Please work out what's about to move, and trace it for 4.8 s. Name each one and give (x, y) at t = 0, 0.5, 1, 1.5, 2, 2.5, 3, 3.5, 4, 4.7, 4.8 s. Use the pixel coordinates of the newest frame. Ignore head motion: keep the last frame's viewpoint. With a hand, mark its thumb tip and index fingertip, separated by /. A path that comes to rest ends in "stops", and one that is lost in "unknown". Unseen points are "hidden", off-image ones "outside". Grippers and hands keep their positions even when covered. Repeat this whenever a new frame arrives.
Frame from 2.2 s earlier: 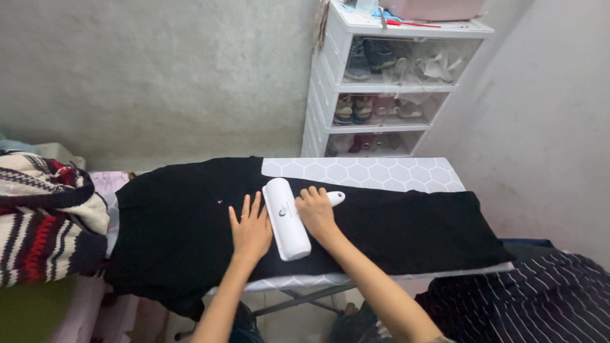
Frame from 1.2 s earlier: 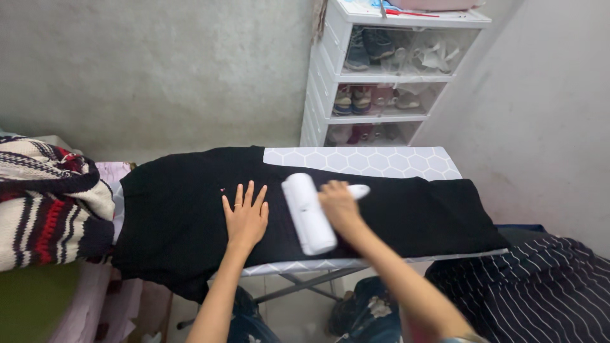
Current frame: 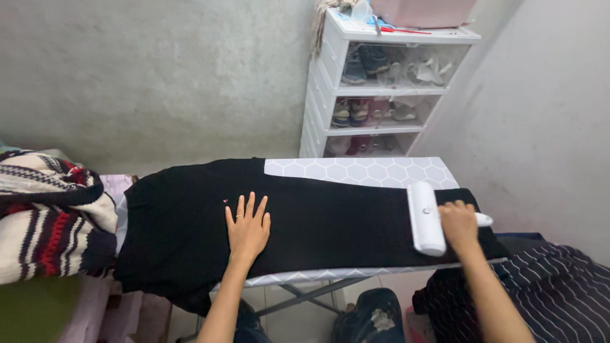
white lint roller: (431, 219) (299, 230) (408, 233) (376, 241) (353, 239) (330, 238) (344, 228) (431, 214) (411, 217) (352, 242) (392, 238)
left hand: (267, 216)/(264, 197) (274, 218)/(267, 199) (288, 196)/(277, 172) (274, 188)/(261, 180) (310, 289)/(326, 260) (277, 271)/(280, 267) (312, 224)/(311, 204) stops
right hand: (441, 212)/(441, 216) (312, 219)/(313, 220) (414, 230)/(417, 232) (382, 235)/(384, 234) (360, 233)/(362, 234) (343, 234)/(341, 234) (357, 217)/(356, 217) (440, 206)/(438, 206) (422, 209)/(423, 209) (366, 230)/(366, 230) (406, 229)/(405, 227)

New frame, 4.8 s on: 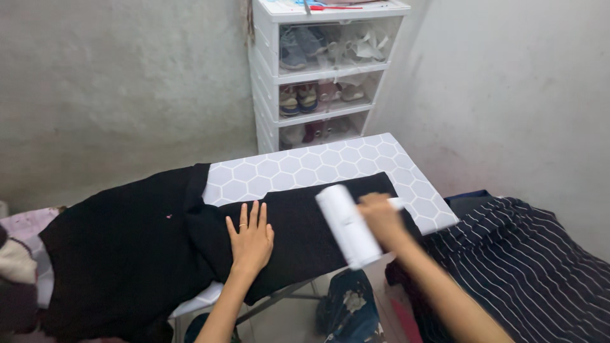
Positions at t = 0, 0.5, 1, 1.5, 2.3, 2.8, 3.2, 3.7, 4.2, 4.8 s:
white lint roller: (352, 224) (352, 204) (396, 196) (310, 229) (347, 209) (429, 190) (394, 187) (413, 149) (399, 161) (382, 160)
left hand: (269, 227)/(262, 204) (269, 225)/(265, 203) (269, 224)/(265, 200) (270, 221)/(265, 198) (295, 215)/(285, 193) (298, 215)/(286, 195) (298, 214)/(286, 193) (300, 213)/(284, 194) (300, 213)/(285, 195) (293, 208)/(287, 202)
right hand: (364, 213)/(364, 212) (363, 194)/(364, 196) (405, 189)/(404, 191) (320, 215)/(320, 214) (357, 198)/(358, 200) (442, 186)/(442, 185) (405, 179)/(406, 181) (409, 175)/(404, 172) (402, 192)/(401, 190) (386, 175)/(397, 165)

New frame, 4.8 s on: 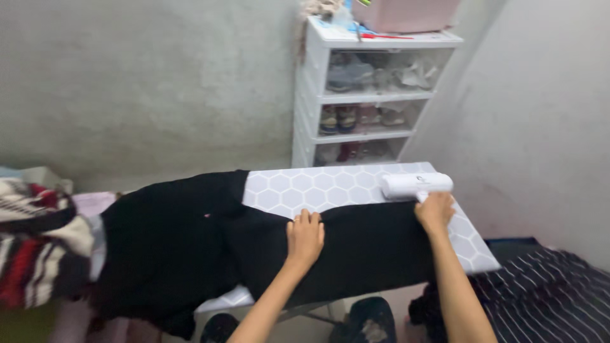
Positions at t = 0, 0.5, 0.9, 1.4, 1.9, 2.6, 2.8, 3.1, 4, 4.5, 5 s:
white lint roller: (418, 188) (422, 193) (422, 193) (422, 193) (422, 193) (422, 193) (422, 193) (422, 193) (422, 193) (423, 185) (386, 192)
black pants: (250, 244) (256, 247) (231, 266) (191, 278) (175, 259) (177, 254) (176, 254) (175, 256) (236, 242) (238, 241) (251, 244)
left hand: (324, 225)/(318, 218) (234, 192)/(237, 179) (211, 240)/(217, 227) (222, 265)/(210, 261) (223, 245)/(214, 229) (234, 247)/(214, 226) (239, 250)/(215, 219) (247, 253)/(217, 216) (238, 274)/(237, 226) (305, 236)/(283, 208) (336, 222)/(329, 200)
right hand: (421, 204)/(434, 195) (364, 223)/(367, 215) (343, 232)/(348, 215) (311, 270)/(319, 272) (261, 186)/(259, 178) (247, 171)/(245, 167) (244, 180)/(238, 171) (252, 168)/(244, 161) (422, 253)/(422, 239) (421, 198)/(434, 198) (387, 213)/(392, 205)

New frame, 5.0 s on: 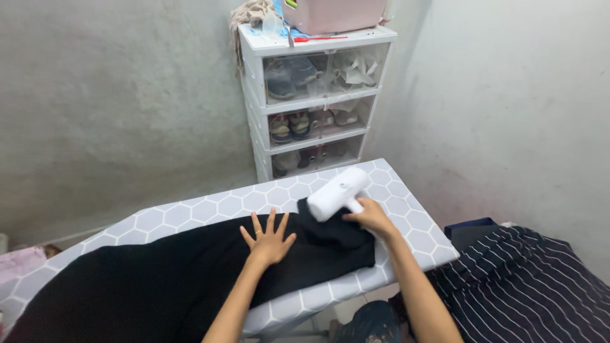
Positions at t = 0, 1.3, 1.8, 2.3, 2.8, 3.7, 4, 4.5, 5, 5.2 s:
white lint roller: (342, 196) (303, 202) (306, 187) (295, 188) (179, 207) (175, 210) (162, 220) (142, 277) (236, 240) (150, 292)
black pants: (205, 276) (225, 281) (189, 278) (213, 272) (222, 264) (173, 269) (149, 301) stops
left hand: (295, 236)/(286, 213) (141, 257)/(129, 247) (91, 205)/(72, 207) (130, 221)/(116, 222) (113, 242)/(79, 229) (87, 265)/(83, 252) (80, 281)/(82, 258) (85, 277)/(86, 254) (107, 269)/(72, 257) (98, 264)/(71, 255)
right hand: (344, 218)/(350, 209) (306, 221)/(313, 209) (309, 209)/(315, 199) (292, 205)/(299, 197) (164, 219)/(164, 232) (158, 226)/(162, 239) (170, 231)/(161, 228) (165, 258)/(171, 261) (254, 235)/(249, 228) (171, 276)/(165, 268)

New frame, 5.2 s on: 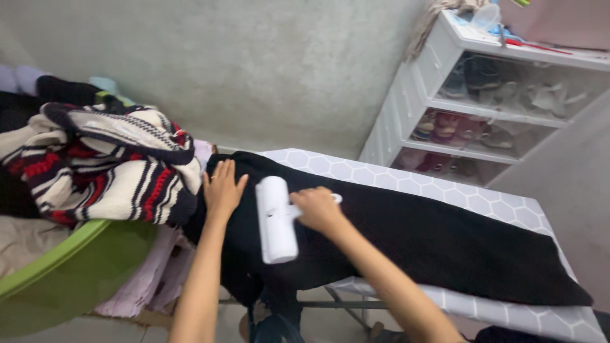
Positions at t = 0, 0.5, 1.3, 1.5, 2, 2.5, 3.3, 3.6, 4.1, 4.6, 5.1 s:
white lint roller: (281, 217) (437, 227) (423, 228) (365, 211) (336, 205) (331, 196) (381, 214) (309, 213) (439, 188) (445, 187) (441, 189)
black pants: (334, 233) (334, 233) (334, 233) (334, 233) (334, 233) (334, 233) (334, 233) (334, 233) (340, 225) (345, 221) (341, 228)
left hand: (246, 176)/(231, 160) (247, 175)/(234, 159) (261, 179)/(230, 159) (259, 178)/(243, 156) (250, 176)/(247, 158) (220, 160)/(224, 151) (249, 178)/(234, 159) (249, 175)/(241, 175) (273, 177)/(264, 169) (272, 128)/(269, 131) (363, 218)/(353, 195)
right hand: (302, 212)/(300, 204) (457, 232)/(459, 225) (441, 228)/(442, 227) (385, 218)/(385, 206) (356, 210)/(356, 204) (345, 201)/(351, 183) (393, 204)/(405, 212) (322, 199)/(335, 207) (430, 211)/(445, 205) (438, 208)/(448, 207) (438, 209)/(446, 209)

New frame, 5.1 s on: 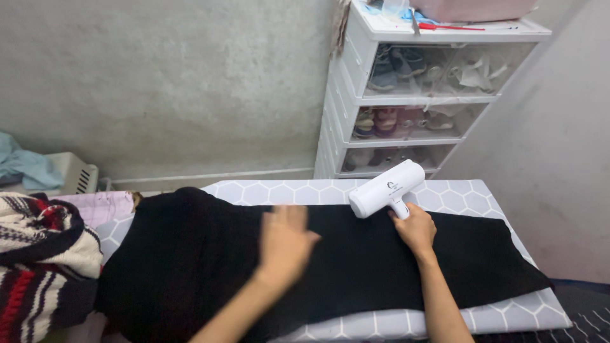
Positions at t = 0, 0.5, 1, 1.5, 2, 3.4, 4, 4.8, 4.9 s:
white lint roller: (389, 191) (383, 196) (305, 230) (394, 221) (397, 226) (322, 267) (474, 270) (427, 239) (491, 252)
left hand: (311, 243)/(297, 218) (275, 227)/(272, 205) (271, 225)/(266, 203) (271, 224)/(264, 202) (271, 224)/(264, 203) (279, 229)/(266, 202) (278, 233)/(276, 205) (324, 235)/(316, 213) (327, 235)/(320, 212)
right hand: (390, 213)/(399, 212) (386, 215)/(397, 205) (323, 218)/(319, 213) (414, 209)/(407, 209) (418, 220)/(413, 217) (339, 252)/(336, 250) (493, 271)/(486, 261) (447, 232)/(442, 231) (503, 245)/(498, 242)

